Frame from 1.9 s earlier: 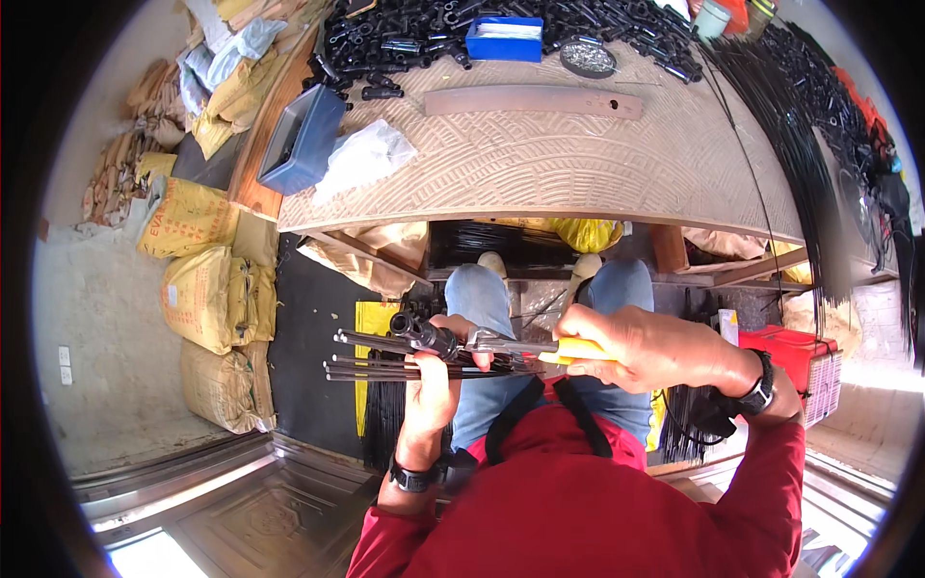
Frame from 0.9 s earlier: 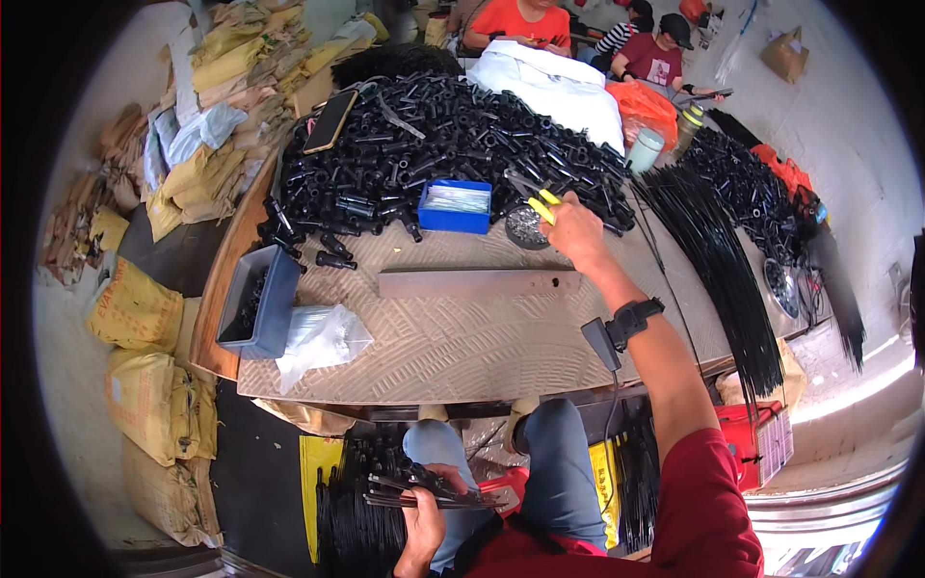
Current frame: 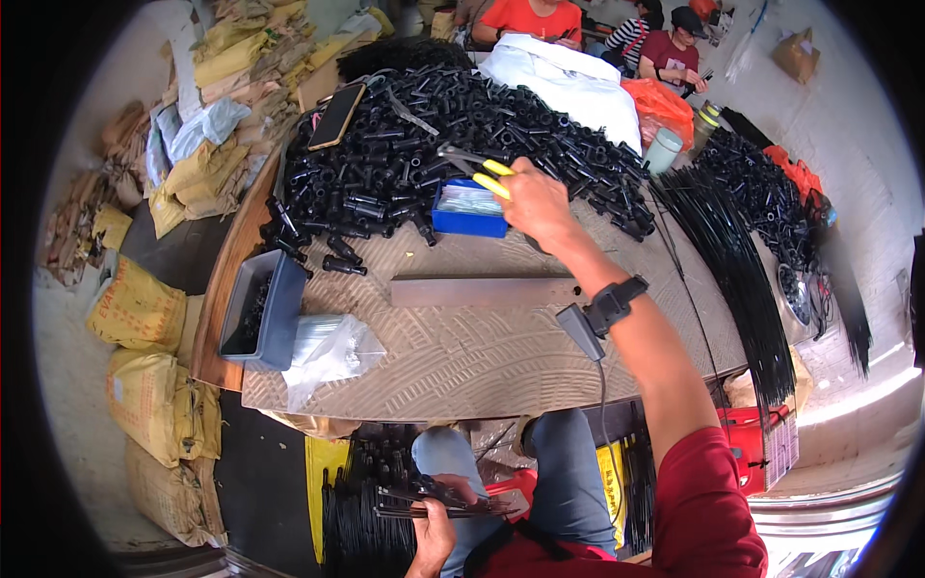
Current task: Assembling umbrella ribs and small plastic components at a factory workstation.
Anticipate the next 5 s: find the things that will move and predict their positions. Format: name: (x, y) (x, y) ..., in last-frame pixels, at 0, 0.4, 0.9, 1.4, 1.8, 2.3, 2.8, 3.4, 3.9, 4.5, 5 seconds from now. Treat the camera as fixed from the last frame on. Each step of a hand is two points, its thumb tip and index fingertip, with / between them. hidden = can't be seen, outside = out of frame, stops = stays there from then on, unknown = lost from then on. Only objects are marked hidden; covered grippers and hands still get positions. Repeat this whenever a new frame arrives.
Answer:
yellow-handled pliers: (478, 169) (541, 199) (549, 194) (567, 312) (590, 532) (588, 540) (581, 537) (551, 528) (556, 529) (560, 548) (577, 548)
bundle of black umbrella ribs with plastic runner: (434, 500) (443, 502) (427, 500) (423, 542) (494, 574) (499, 574) (490, 570) (461, 559) (466, 564) (452, 573) outside
left hand: (429, 504)/(457, 486) (434, 499)/(460, 476) (418, 494)/(452, 478) (425, 547)/(455, 504) outside/(520, 543) outside/(523, 544) outside/(511, 537) (469, 570)/(490, 533) (473, 573)/(494, 535) outside/(495, 544) outside/(516, 546)
right hand: (499, 199)/(505, 192) (548, 233)/(555, 220) (556, 223)/(562, 211) (552, 363)/(547, 362) (538, 566)/(527, 554) (520, 565)/(527, 562) (515, 557)/(517, 554) (586, 511)/(580, 500) (593, 509)/(590, 490) (611, 539)/(582, 536) (616, 540)/(612, 528)

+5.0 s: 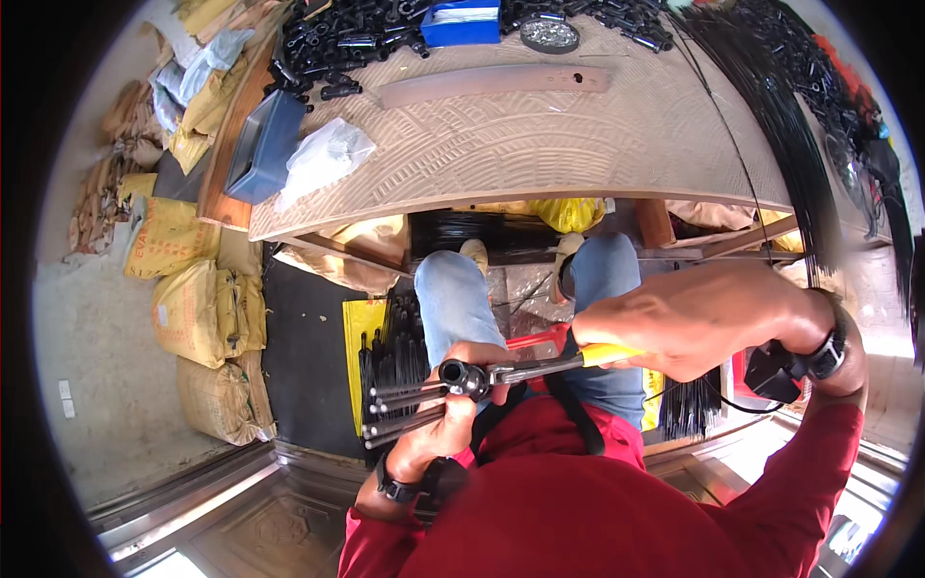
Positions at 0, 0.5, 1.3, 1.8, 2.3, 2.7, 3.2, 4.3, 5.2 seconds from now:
yellow-handled pliers: (571, 361) (579, 139) (598, 128) stops
bundle of black umbrella ribs with plastic runner: (445, 393) (344, 368) (528, 303) (510, 305) (494, 301) (451, 362) (367, 324) (357, 349) (347, 346)
gray-blue plastic bin: (266, 147) (266, 147) (266, 147) (266, 147) (266, 147) (266, 147) (266, 147) (350, 52) (334, 84)
batch of small black plastic rings: (248, 160) (248, 160) (248, 160) (248, 160) (248, 160) (248, 160) (248, 160) (330, 50) hidden
left hand: (460, 399)/(504, 359) (299, 376)/(368, 298) (527, 341)/(497, 262) (512, 309)/(487, 263) (487, 305)/(466, 283) (450, 393)/(470, 335) (368, 343)/(402, 308) (355, 368)/(381, 342) (354, 364)/(363, 329)
right hand: (626, 363)/(620, 343) (598, 174)/(601, 133) (497, 320)/(505, 317) (526, 313)/(521, 289) (492, 304)/(497, 281) (476, 382)/(491, 349) (347, 127)/(331, 120) (372, 85)/(358, 80) (342, 102)/(319, 92)

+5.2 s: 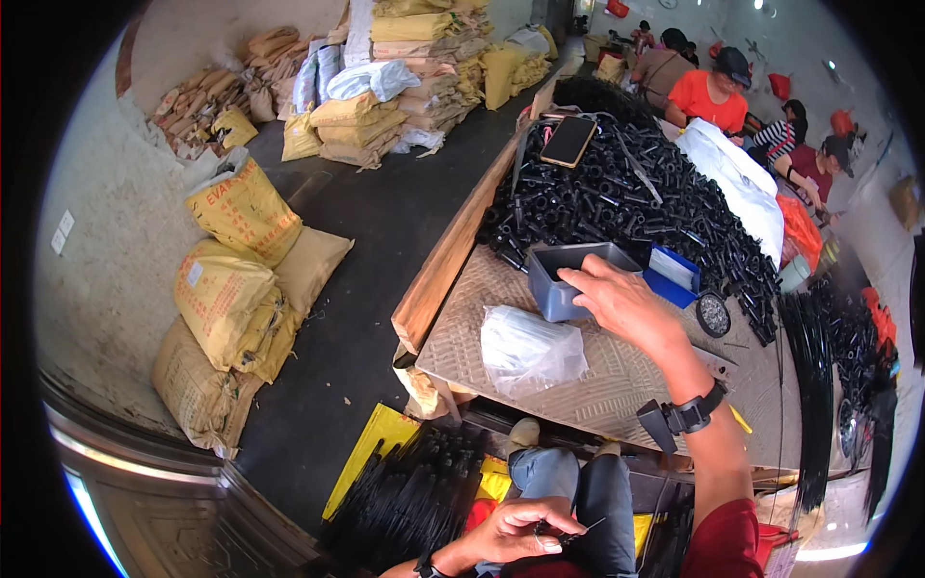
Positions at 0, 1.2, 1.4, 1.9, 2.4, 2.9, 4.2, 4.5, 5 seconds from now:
gray-blue plastic bin: (581, 277) (586, 256) (584, 257) (589, 263) (581, 264) (585, 274) (611, 260) (606, 255) (624, 229)
batch of small black plastic rings: hidden (598, 255) (602, 269) (608, 293) (625, 299) (654, 321) stops
left hand: (561, 550)/(581, 528) (543, 554)/(551, 536) (543, 554)/(553, 535) (538, 555)/(549, 534) (533, 552)/(540, 534) (537, 552)/(544, 533) (527, 555)/(535, 536) stops
right hand: (585, 304)/(569, 277) (566, 297)/(568, 295) (568, 306)/(569, 300) (586, 308)/(579, 304) (624, 283)/(630, 234) (633, 296)/(630, 245) (656, 282)/(667, 243) (653, 281)/(667, 243) (661, 267)/(679, 230)

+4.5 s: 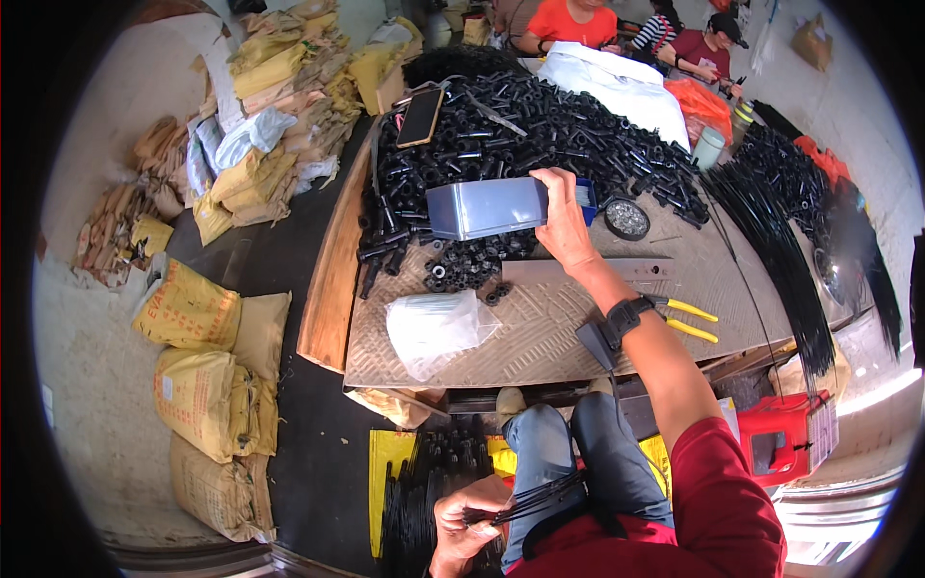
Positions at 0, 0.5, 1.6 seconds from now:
gray-blue plastic bin: (488, 208) (495, 176) (373, 294)
right hand: (548, 213)/(540, 171) (548, 197)/(548, 154) (414, 277)/(416, 267)

